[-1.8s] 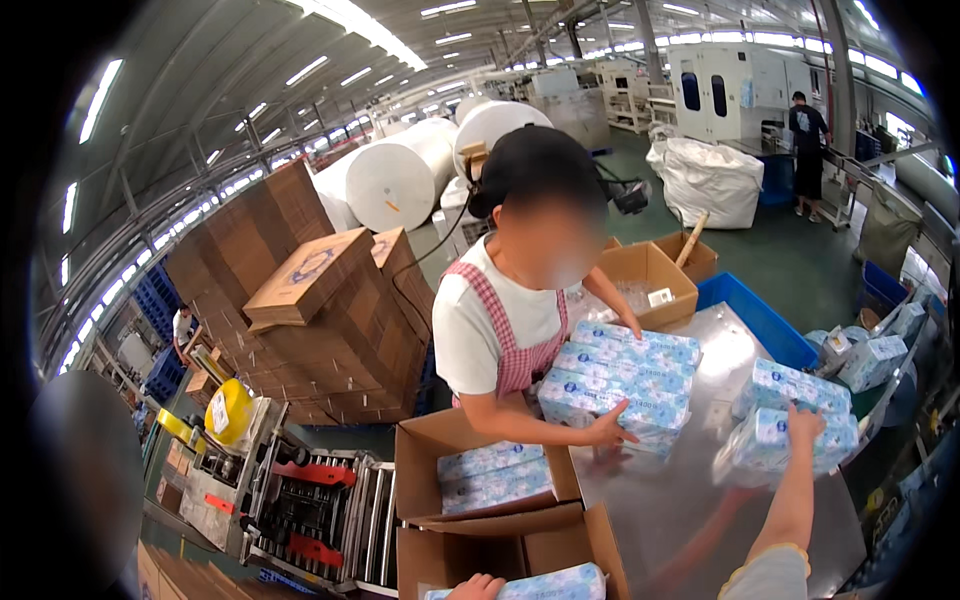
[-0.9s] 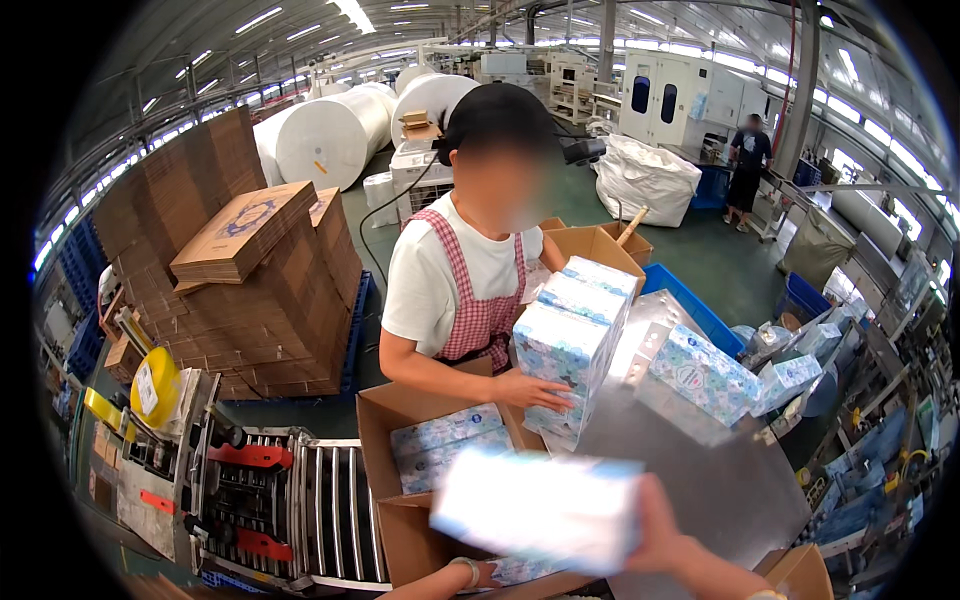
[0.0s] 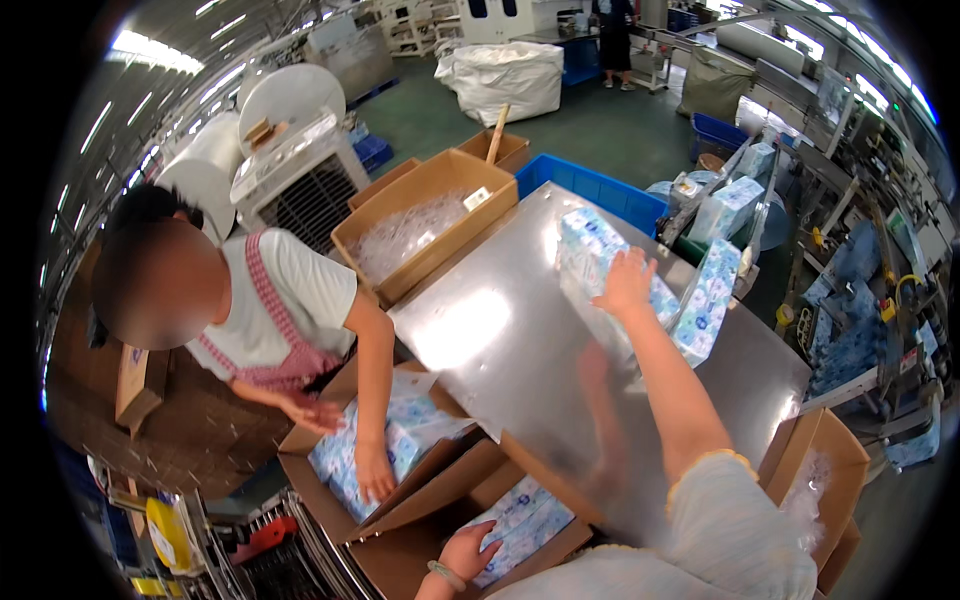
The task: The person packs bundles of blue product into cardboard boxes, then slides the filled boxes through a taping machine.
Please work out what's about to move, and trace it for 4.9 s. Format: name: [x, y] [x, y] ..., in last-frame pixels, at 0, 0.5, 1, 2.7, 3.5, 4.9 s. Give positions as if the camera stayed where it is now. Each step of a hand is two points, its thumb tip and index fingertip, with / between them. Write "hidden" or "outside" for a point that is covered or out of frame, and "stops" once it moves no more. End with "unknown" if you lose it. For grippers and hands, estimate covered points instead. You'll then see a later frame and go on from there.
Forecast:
blue tissue pack: [612, 267] [616, 400] [579, 465] [519, 550] stops
blue tissue pack: [706, 300] [706, 300] [670, 399] [466, 499] stops
left hand: [501, 544]/[495, 525] [573, 437]/[582, 393] [507, 515]/[485, 464] [498, 528]/[489, 502] [501, 530]/[496, 518] [482, 518]/[483, 497]
right hand: [593, 305]/[612, 272] [631, 386]/[630, 334] [660, 422]/[668, 356] unknown

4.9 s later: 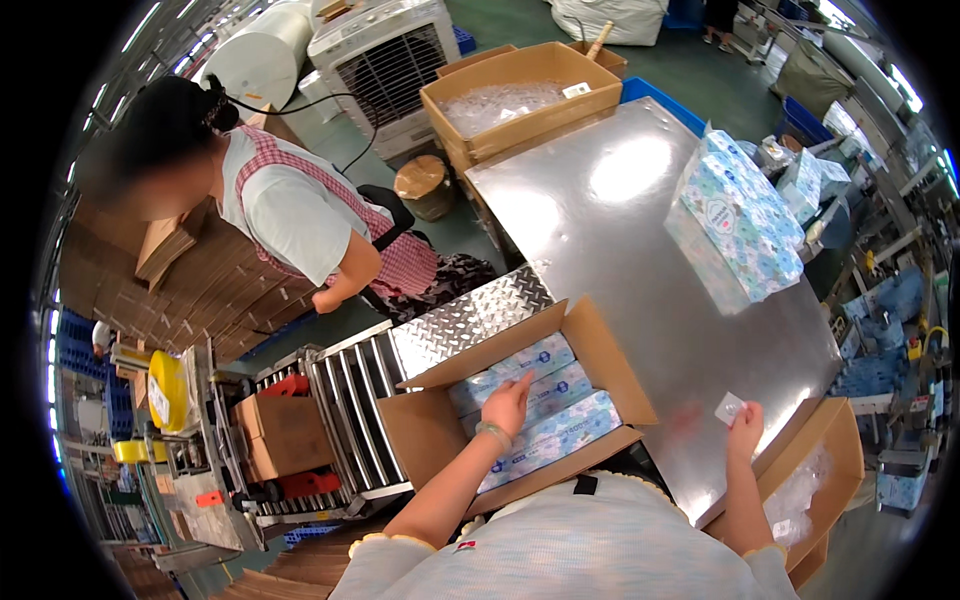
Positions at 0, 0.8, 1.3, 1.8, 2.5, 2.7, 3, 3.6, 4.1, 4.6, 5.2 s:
cardboard box: [518, 408] [518, 408] [518, 408] [518, 408] [518, 408] [518, 408] [518, 408] [518, 408] [482, 423] [371, 461] [370, 466]
blue tissue pack: [735, 225] [735, 225] [733, 252] [701, 335] [518, 414] [522, 409] [541, 407] [517, 404] [517, 404] [517, 404] hidden
blue tissue pack: [753, 187] [753, 187] [753, 187] [747, 203] [721, 318] [669, 308] [499, 377] [491, 379] [476, 382] [476, 382] hidden
left hand: [525, 395]/[532, 372] [499, 419]/[501, 410] [633, 327]/[643, 316] [673, 345]/[706, 305] [497, 452]/[486, 413] [513, 435]/[496, 400] [514, 432]/[496, 401] [475, 431]/[453, 403] [411, 469]/[399, 463] [387, 523]/[373, 494] [345, 440]/[329, 428]
right hand: [741, 407]/[740, 405] [768, 322]/[783, 302] [716, 284]/[749, 244] [744, 251]/[770, 218] [738, 306]/[749, 288] [709, 318]/[707, 285] [538, 388]/[496, 372] [549, 369]/[536, 332] [567, 389]/[568, 380] [415, 476]/[400, 439] [431, 466]/[457, 438]

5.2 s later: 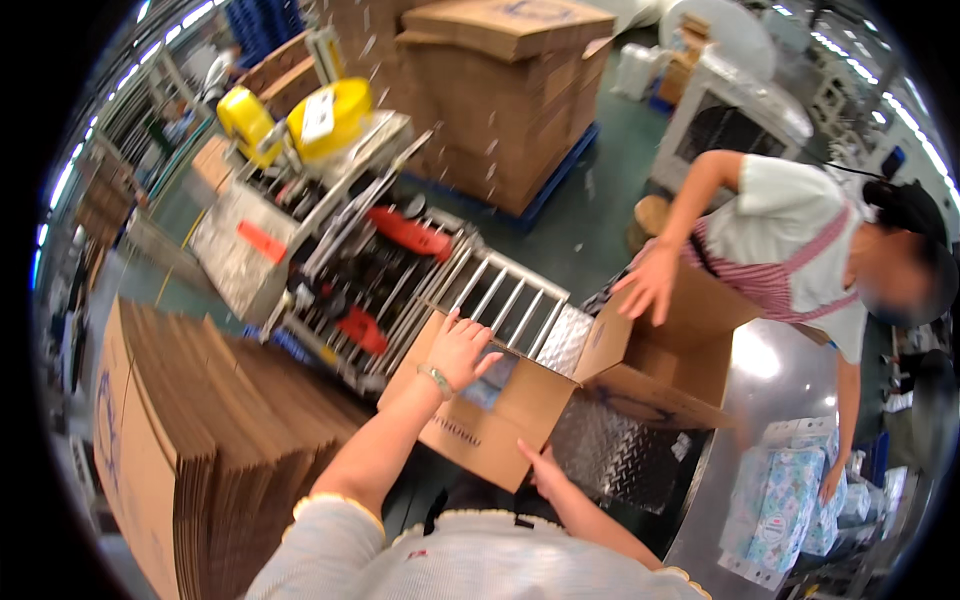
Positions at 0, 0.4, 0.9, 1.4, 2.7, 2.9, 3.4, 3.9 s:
cardboard box: [480, 397] [478, 372] [427, 290] [372, 258] [143, 250] stops
cardboard box: [127, 442] [127, 442] [127, 442] [127, 442] [115, 503] [149, 524] [580, 489] [630, 459]
left hand: [497, 363]/[488, 336] [482, 396]/[480, 358] [435, 309]/[431, 283] [399, 330]/[390, 306] unknown
right hand: [518, 443]/[540, 435] [524, 419]/[509, 422] [493, 313]/[516, 311] [458, 313]/[464, 318] [578, 481]/[575, 482] [562, 503]/[567, 478] [677, 537]/[696, 535] [624, 538]/[626, 528]

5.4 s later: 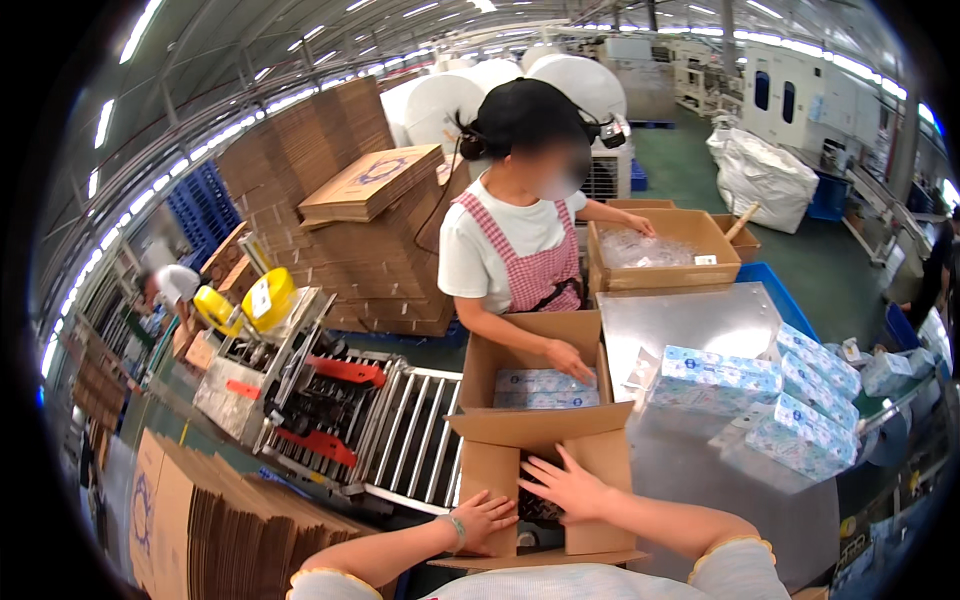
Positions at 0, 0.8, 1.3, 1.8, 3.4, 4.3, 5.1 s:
cardboard box: [543, 492] [489, 482] [527, 474] [553, 479] stops
blue tissue pack: [802, 439] [802, 439] [802, 439] [802, 439] [706, 479] [574, 526] [570, 520]
blue tissue pack: [818, 393] [818, 393] [818, 393] [818, 393] [764, 428] [561, 474] [567, 491]
blue tissue pack: hidden hidden hidden hidden [876, 363] [876, 363] [823, 371]
left hand: [502, 547]/[515, 515] [443, 475]/[442, 448] [424, 458]/[443, 475] [471, 481]/[469, 460] [686, 494]/[724, 483] [538, 542]/[560, 509] [546, 499]/[547, 491]
right hand: [566, 513]/[533, 479] [573, 429]/[578, 423] [461, 480]/[468, 465] [639, 488]/[646, 461] [757, 482]/[791, 440] [578, 488]/[556, 454] [806, 379]/[817, 369]

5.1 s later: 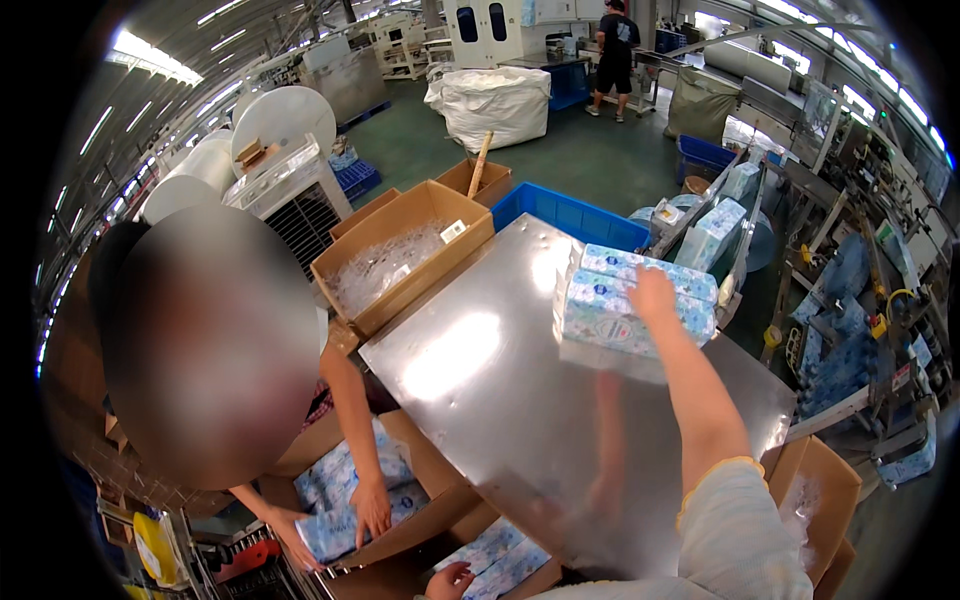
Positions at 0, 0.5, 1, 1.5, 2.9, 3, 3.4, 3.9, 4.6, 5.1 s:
blue tissue pack: [633, 316] [622, 354] [587, 516] [462, 597] [491, 588] stops
blue tissue pack: [648, 274] [624, 318] [642, 436] [553, 475] [451, 533] stops
small clear plastic packet: hidden hidden hidden hidden [705, 530] [705, 530] [705, 530] [689, 524] [458, 565] hidden
left hand: [469, 571]/[465, 562] [503, 554]/[502, 543] [546, 522]/[579, 492] outside/[447, 594] [458, 576]/[451, 548] [450, 579]/[445, 555] [459, 574]/[454, 561] [450, 581]/[446, 569] [450, 555]/[454, 548] [432, 556]/[426, 553]
right hand: [632, 294]/[639, 273] [622, 338]/[609, 300] [642, 465]/[637, 407] [596, 469]/[576, 456] [743, 580]/[754, 587] [727, 585]/[741, 586] [744, 557]/[751, 553] [686, 523]/[695, 520] [468, 563]/[461, 556] [519, 484]/[514, 470]

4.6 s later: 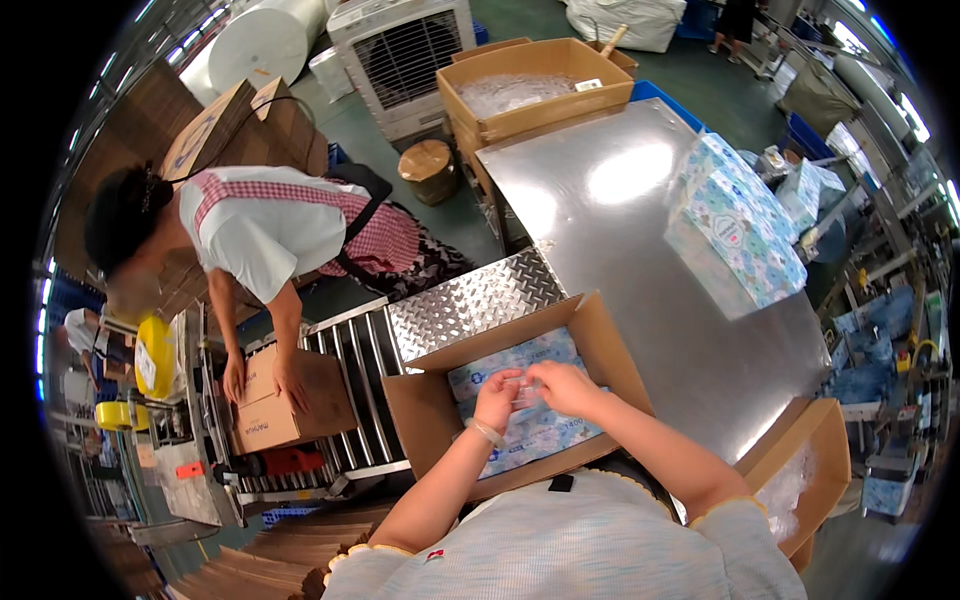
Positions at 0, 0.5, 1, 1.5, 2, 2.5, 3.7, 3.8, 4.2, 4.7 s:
cardboard box: [518, 402] [518, 402] [518, 402] [518, 402] [518, 402] [518, 402] [505, 398] [508, 393] [462, 391] [359, 443]
blue tissue pack: [738, 240] [738, 240] [717, 252] [676, 328] [635, 288] [522, 390] [499, 399] stops
blue tissue pack: [750, 195] [750, 195] [750, 195] [739, 201] [723, 273] [731, 315] [491, 347] stops
left hand: [517, 379]/[521, 373] [476, 388]/[469, 384] [604, 318]/[611, 309] [661, 342]/[684, 302] [575, 373]/[564, 313] [517, 423]/[506, 380] [472, 417]/[445, 391] [443, 430]/[410, 414] [397, 444]/[391, 440] [378, 519]/[363, 478]
right hand: [539, 388]/[533, 379] [634, 302]/[633, 287] [711, 254]/[741, 224] [734, 245]/[750, 224] [732, 336]/[763, 293] [758, 323]/[745, 306] [569, 344]/[565, 315] [602, 338]/[607, 319] [570, 362]/[576, 357] [400, 455]/[390, 410]

